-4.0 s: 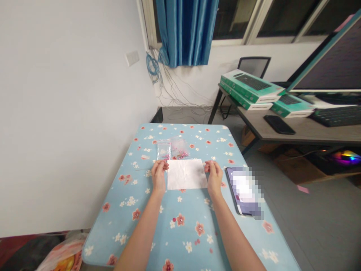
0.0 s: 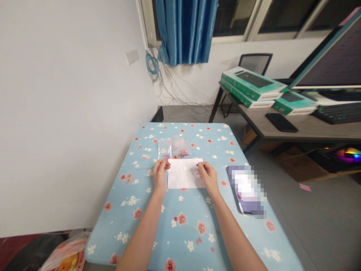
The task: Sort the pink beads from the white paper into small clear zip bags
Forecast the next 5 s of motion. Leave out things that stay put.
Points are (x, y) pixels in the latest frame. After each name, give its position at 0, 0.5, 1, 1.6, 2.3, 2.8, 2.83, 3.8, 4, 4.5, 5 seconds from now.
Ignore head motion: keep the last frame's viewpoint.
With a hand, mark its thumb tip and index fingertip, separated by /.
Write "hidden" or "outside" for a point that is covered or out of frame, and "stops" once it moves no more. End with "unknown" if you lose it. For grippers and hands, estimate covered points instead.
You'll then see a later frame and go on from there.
small clear zip bag: (165, 148) (165, 148) (165, 148) (165, 148) (165, 148) (165, 148) (165, 148) (170, 160) (179, 163) (182, 173) (182, 177)
left hand: (165, 161)/(167, 162) (165, 161)/(167, 163) (165, 161)/(167, 163) (165, 161)/(167, 163) (165, 161)/(167, 163) (160, 155)/(158, 153) (160, 155)/(158, 153) (165, 160)/(167, 161) (172, 169)/(175, 169) (185, 173)/(183, 169) (184, 175)/(186, 181)
right hand: (199, 163)/(197, 168) (199, 163)/(197, 167) (199, 163)/(196, 167) (198, 164)/(196, 167) (198, 164)/(197, 168) (179, 158)/(177, 156) (176, 158)/(175, 156) (182, 151)/(173, 157) (187, 154)/(183, 163) (188, 167)/(188, 170) (181, 179)/(183, 183)

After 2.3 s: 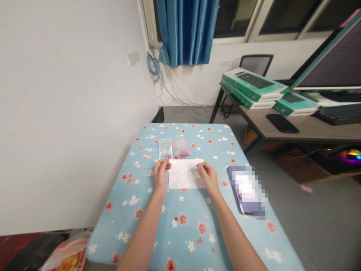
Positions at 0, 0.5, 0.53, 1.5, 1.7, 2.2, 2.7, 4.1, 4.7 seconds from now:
small clear zip bag: (166, 149) (166, 149) (166, 149) (170, 160) (179, 163) (182, 173) (183, 177) (187, 185) (188, 190)
left hand: (166, 161)/(168, 163) (161, 155)/(159, 153) (161, 155)/(159, 153) (166, 161)/(168, 161) (173, 169)/(176, 169) (186, 173)/(184, 169) (184, 175)/(186, 181) (188, 184)/(188, 185) (189, 189)/(190, 188)
right hand: (199, 164)/(197, 168) (179, 158)/(178, 156) (177, 158)/(176, 156) (182, 151)/(174, 157) (188, 154)/(184, 163) (189, 167)/(189, 170) (181, 179)/(184, 183) (187, 183)/(188, 189) (186, 183)/(187, 189)

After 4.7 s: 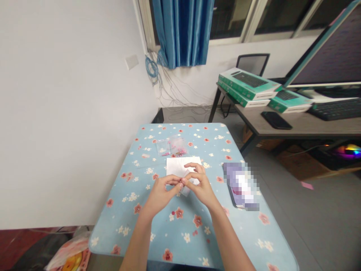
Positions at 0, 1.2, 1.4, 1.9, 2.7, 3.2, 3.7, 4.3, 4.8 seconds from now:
small clear zip bag: (183, 184) (181, 182) (181, 179) (182, 178) (179, 181) (181, 179) (177, 177) (181, 175) (182, 174)
left hand: (183, 184)/(185, 183) (181, 181)/(183, 183) (178, 181)/(180, 184) (182, 188)/(182, 173) (177, 188)/(180, 174) (179, 183)/(185, 172) (169, 182)/(178, 164) (176, 180)/(182, 171) (175, 180)/(180, 171)
right hand: (181, 178)/(182, 184) (181, 180)/(181, 183) (183, 180)/(182, 184) (188, 181)/(187, 184) (191, 179)/(190, 184) (182, 173)/(180, 172) (186, 170)/(185, 171) (187, 170)/(187, 171) (187, 171)/(185, 169)

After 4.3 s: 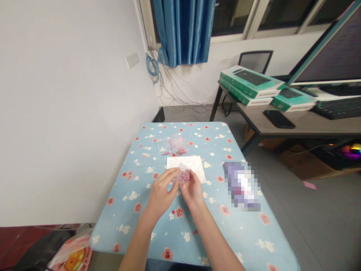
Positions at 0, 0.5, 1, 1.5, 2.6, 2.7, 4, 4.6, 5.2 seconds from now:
small clear zip bag: (182, 174) (183, 174) (185, 179) (183, 177) (155, 167) (151, 167) (151, 174) stops
bunch of pink beads: (186, 178) (185, 178) hidden hidden hidden hidden hidden hidden (180, 167)
left hand: (176, 180)/(182, 170) (175, 179)/(180, 170) (180, 183)/(187, 175) (176, 182)/(181, 173) (153, 171)/(150, 163) (151, 171)/(148, 164) (143, 176)/(146, 171) (153, 162)/(153, 158) (160, 147)/(156, 143)
right hand: (187, 170)/(188, 170) (187, 170)/(185, 168) (186, 169)/(184, 172) (190, 168)/(187, 181) (181, 157)/(185, 171) (175, 158)/(181, 169) (175, 164)/(177, 165) (176, 163)/(177, 161) (171, 152)/(172, 149)

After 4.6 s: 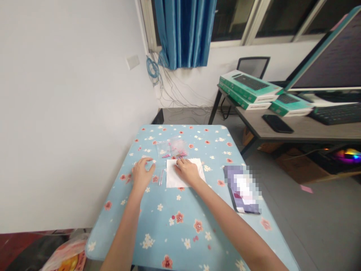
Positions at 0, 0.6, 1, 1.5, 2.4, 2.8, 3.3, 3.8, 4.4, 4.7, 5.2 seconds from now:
small clear zip bag: (164, 149) (164, 149) (164, 149) (167, 154) (176, 179) (177, 183) (177, 181) (179, 180) (179, 184) stops
left hand: (153, 164)/(152, 161) (159, 149)/(156, 145) (160, 150)/(159, 149) (162, 153)/(162, 153) (176, 183)/(176, 183) (173, 181)/(175, 186) (171, 182)/(174, 186) (173, 183)/(174, 182) (180, 190)/(176, 172) (177, 189)/(177, 174) (178, 192)/(178, 175)
right hand: (176, 166)/(177, 164) (171, 155)/(172, 152) (169, 156)/(171, 151) (172, 150)/(171, 154) (181, 176)/(178, 179) (178, 185)/(176, 187) (179, 183)/(179, 187) (188, 179)/(186, 182) (189, 182)/(187, 185) (186, 184)/(181, 184) (182, 189)/(179, 181)

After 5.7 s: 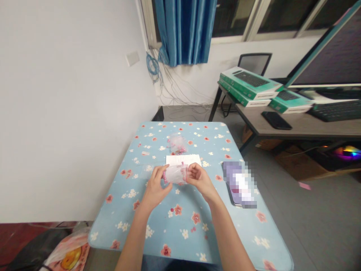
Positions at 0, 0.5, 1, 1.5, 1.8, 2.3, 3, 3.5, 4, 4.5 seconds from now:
small clear zip bag: (175, 174) (174, 173) (172, 174) (159, 170) (154, 172) (152, 172) (152, 171) (155, 171) stops
bunch of pink beads: (165, 178) (169, 178) (186, 181) hidden hidden hidden hidden hidden (187, 163) (187, 163)
left hand: (168, 182)/(170, 166) (165, 180)/(167, 161) (166, 180)/(171, 166) (153, 175)/(152, 165) (147, 176)/(146, 166) (146, 173)/(144, 168) (147, 173)/(145, 168) (159, 175)/(162, 170) (162, 163)/(163, 159) (168, 149)/(171, 143)
right hand: (183, 178)/(188, 172) (181, 174)/(182, 167) (182, 174)/(181, 169) (186, 155)/(188, 169) (184, 155)/(186, 162) (183, 158)/(185, 162) (183, 158)/(185, 161) (183, 157)/(185, 161) (185, 154)/(187, 159) (182, 143)/(181, 145)

